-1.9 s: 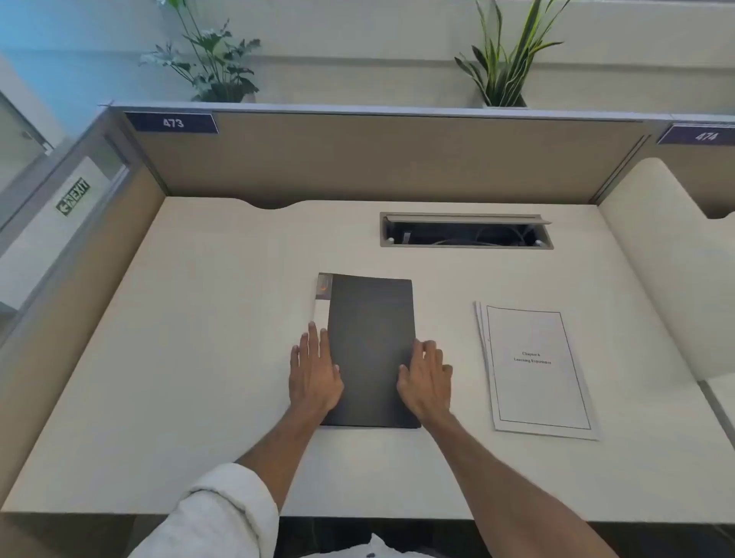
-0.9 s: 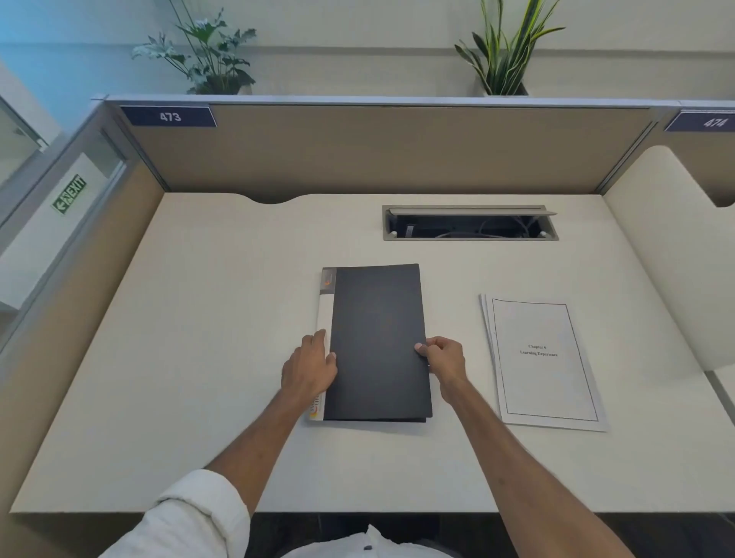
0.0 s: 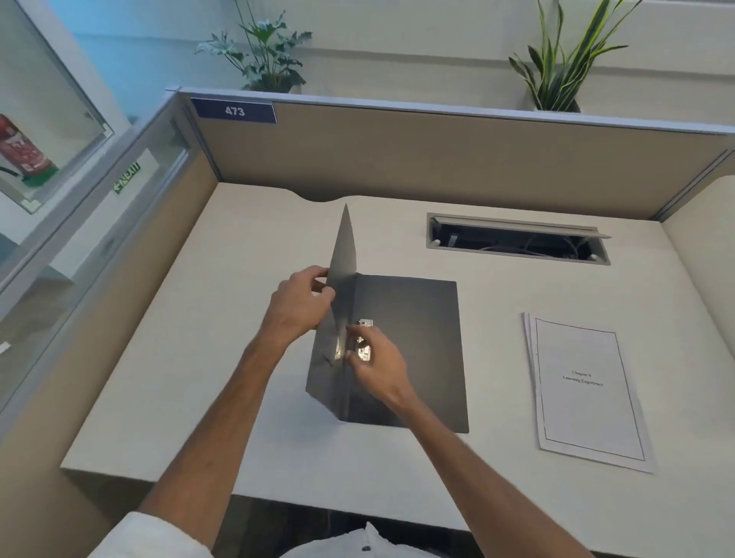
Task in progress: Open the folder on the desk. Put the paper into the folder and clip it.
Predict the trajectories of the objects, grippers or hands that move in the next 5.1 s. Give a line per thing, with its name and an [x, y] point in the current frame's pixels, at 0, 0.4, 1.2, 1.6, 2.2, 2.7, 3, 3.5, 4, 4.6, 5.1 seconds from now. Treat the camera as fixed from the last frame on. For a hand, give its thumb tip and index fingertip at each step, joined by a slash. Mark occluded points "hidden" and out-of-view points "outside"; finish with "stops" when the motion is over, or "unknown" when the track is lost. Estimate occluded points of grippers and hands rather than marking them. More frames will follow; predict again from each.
dark grey clip folder: [379, 339] [350, 339] stops
left hand: [328, 286]/[330, 269] [268, 314]/[247, 277] [279, 330]/[251, 313] [348, 337]/[331, 301] [365, 352]/[352, 311] [364, 341]/[353, 311] [361, 345]/[367, 328] [360, 304]/[366, 303] [358, 319]/[363, 293] [428, 325]/[429, 299] [540, 378]/[531, 343]
right hand: [349, 351]/[348, 327] [333, 379]/[334, 340] [334, 380]/[335, 344] [403, 351]/[414, 320] [398, 362]/[416, 325] [398, 362]/[415, 325] [398, 362]/[415, 325] [397, 361]/[414, 324] [398, 361]/[415, 325] [477, 372]/[486, 333] [621, 397]/[631, 374]

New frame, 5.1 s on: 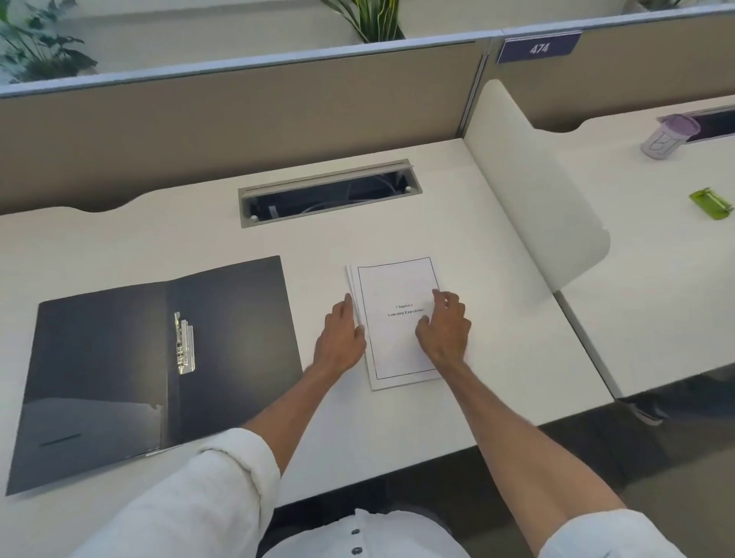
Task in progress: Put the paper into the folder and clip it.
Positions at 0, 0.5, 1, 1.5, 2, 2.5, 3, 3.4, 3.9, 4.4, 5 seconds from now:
stack of white printed paper: [401, 320] [406, 319] [405, 316] [347, 307] [255, 329] [232, 337] stops
left hand: [358, 327]/[347, 296] [371, 332]/[356, 310] [363, 331]/[352, 310] [284, 325]/[294, 308] [186, 371]/[198, 357] [161, 379]/[178, 370] [164, 383]/[178, 373] [169, 396]/[179, 399] [170, 395]/[182, 393] [204, 416]/[168, 368] [216, 411]/[189, 358]
right hand: [430, 319]/[438, 294] [444, 311]/[456, 308] [442, 312]/[444, 305] [385, 305]/[390, 302] [292, 321]/[298, 316] [270, 326]/[277, 321] [269, 317]/[284, 314] [273, 324]/[280, 306] [277, 325]/[282, 315] [278, 314]/[282, 306] [225, 288]/[225, 272]

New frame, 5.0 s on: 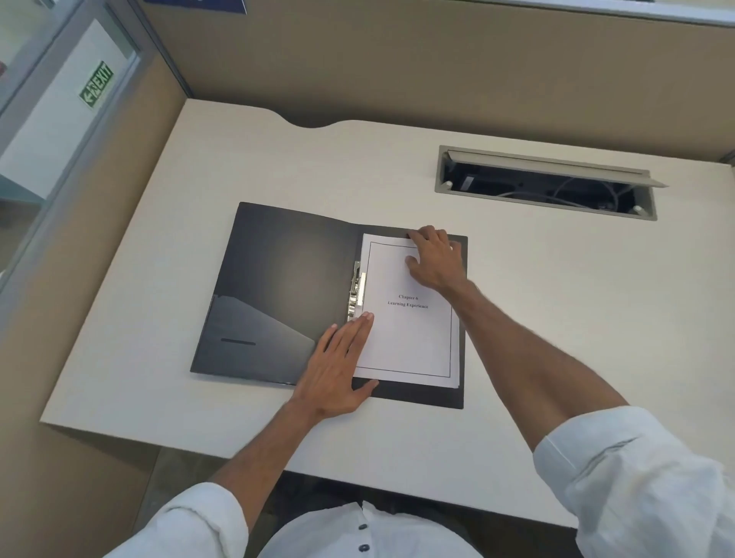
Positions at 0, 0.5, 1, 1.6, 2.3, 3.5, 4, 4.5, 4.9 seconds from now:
left hand: [377, 379]/[367, 317] [376, 376]/[366, 317] [365, 351]/[348, 318] [354, 347]/[352, 337] [351, 351]/[351, 337] [353, 354]/[353, 335] [353, 354]/[353, 335] [338, 306]/[333, 285] [341, 285]/[339, 262]
right hand: [415, 257]/[415, 238] [418, 250]/[412, 237] [434, 258]/[435, 241] [457, 312]/[459, 301] [457, 318]/[461, 305] [460, 315]/[460, 301] [456, 315]/[459, 300] [408, 325]/[410, 292] [396, 329]/[399, 291]

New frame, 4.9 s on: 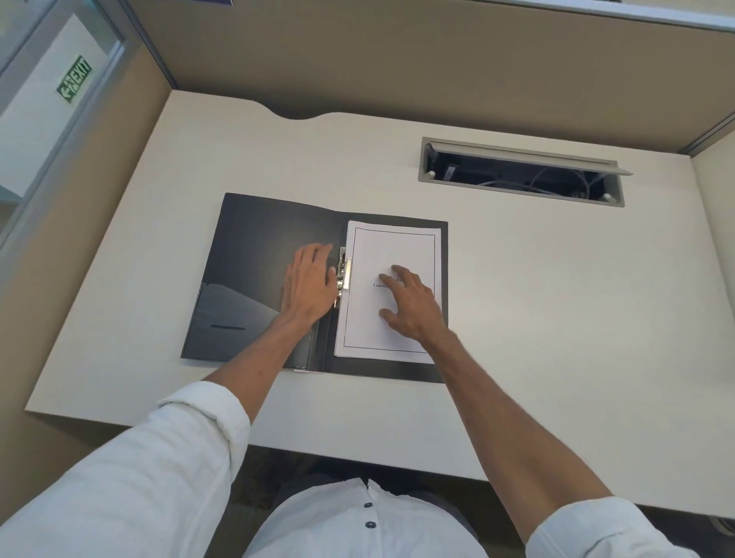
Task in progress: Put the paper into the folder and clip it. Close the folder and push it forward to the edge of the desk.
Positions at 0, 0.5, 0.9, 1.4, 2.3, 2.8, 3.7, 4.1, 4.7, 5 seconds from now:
dark grey clip folder: [324, 285] [324, 285] [324, 285] [324, 285] [324, 285] [324, 285] [326, 290] [328, 295] [404, 301] [412, 298]
left hand: [329, 268]/[327, 246] [331, 259]/[338, 242] [335, 257]/[339, 253] [332, 286]/[337, 285] [338, 298]/[325, 262] [324, 296]/[320, 264] [199, 273]/[192, 248] [220, 238]/[233, 228] [389, 295]/[394, 266] [389, 319]/[385, 285]
right hand: [383, 310]/[385, 274] [380, 311]/[383, 275] [381, 310]/[384, 276] [380, 311]/[383, 276] [382, 311]/[384, 275] [384, 311]/[386, 276] [293, 321]/[290, 284] [294, 299]/[296, 274] [431, 266]/[426, 271] [470, 312]/[473, 291]

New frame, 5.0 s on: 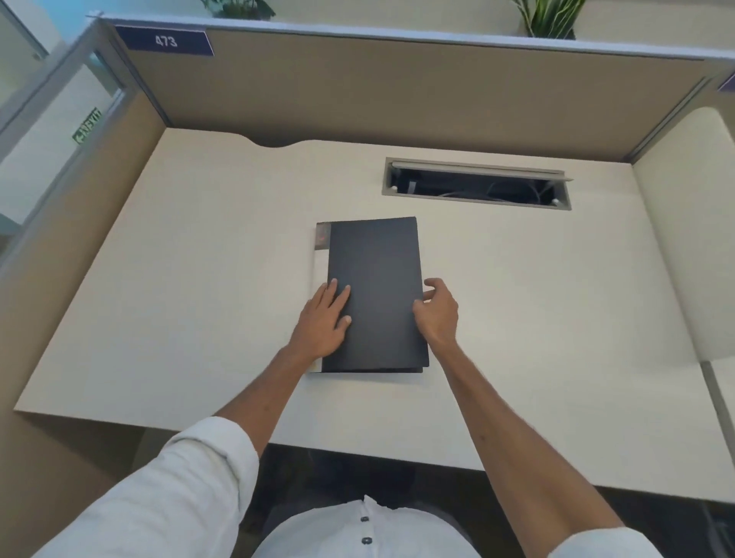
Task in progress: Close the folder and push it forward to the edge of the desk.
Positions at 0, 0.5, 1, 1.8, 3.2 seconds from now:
dark grey clip folder: [372, 295] [366, 296] [356, 294] [323, 211] [330, 185]
left hand: [347, 313]/[345, 283] [332, 317]/[325, 284] [313, 298]/[305, 284] [284, 213]/[277, 202] [290, 194]/[283, 174]
right hand: [421, 303]/[425, 285] [409, 317]/[418, 301] [401, 308]/[414, 295] [371, 230]/[368, 228] [371, 201]/[379, 198]

